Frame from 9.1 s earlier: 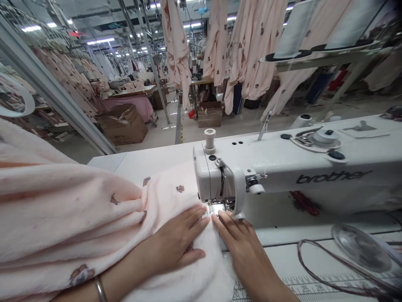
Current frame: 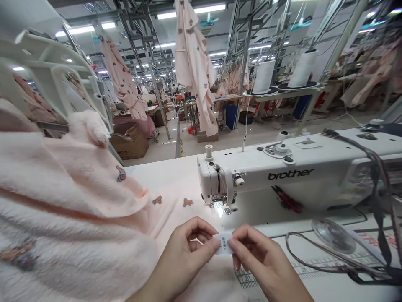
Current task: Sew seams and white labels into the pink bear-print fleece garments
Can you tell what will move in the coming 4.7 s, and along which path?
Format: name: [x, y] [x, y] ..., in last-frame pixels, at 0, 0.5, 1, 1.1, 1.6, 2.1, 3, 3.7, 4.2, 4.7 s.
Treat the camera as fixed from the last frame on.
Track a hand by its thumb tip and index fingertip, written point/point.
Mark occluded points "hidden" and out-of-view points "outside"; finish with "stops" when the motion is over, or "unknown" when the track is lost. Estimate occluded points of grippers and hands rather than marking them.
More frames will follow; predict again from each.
pink bear-print fleece garment: [85, 222] [85, 222] [105, 226] [106, 222] [112, 222] stops
small white printed label: [224, 243] [203, 228] [210, 220] [216, 225] [216, 228] [217, 227] [216, 227] [217, 229] [217, 229] [212, 216]
left hand: [224, 239]/[216, 240] [204, 226]/[202, 233] [207, 217]/[208, 220] [212, 220]/[210, 224] [213, 224]/[213, 230] [214, 223]/[213, 229] [211, 231]/[213, 223] [211, 263]/[222, 233] [213, 265]/[223, 235] [205, 248]/[216, 222]
right hand: [230, 237]/[235, 254] [237, 258]/[232, 254] [230, 251]/[231, 259] [230, 249]/[233, 255] [230, 252]/[224, 231] [230, 251]/[224, 230] [230, 249]/[224, 230] [231, 248]/[225, 231] [232, 248]/[225, 230] [231, 200]/[224, 205]

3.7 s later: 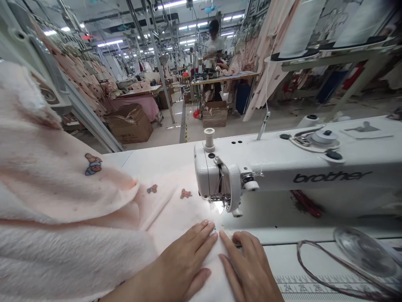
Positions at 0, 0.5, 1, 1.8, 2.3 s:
pink bear-print fleece garment: [97, 214] [97, 214] [99, 206] [101, 205] [108, 202]
small white printed label: [214, 230] [214, 230] [209, 214] [208, 211] [209, 207]
left hand: [203, 268]/[219, 237] [205, 270]/[220, 239] [198, 250]/[212, 222] [198, 243]/[211, 216] [197, 237]/[210, 214]
right hand: [227, 255]/[222, 234] [229, 255]/[222, 233] [233, 199]/[224, 202] [233, 233]/[212, 214] [235, 231]/[213, 212]

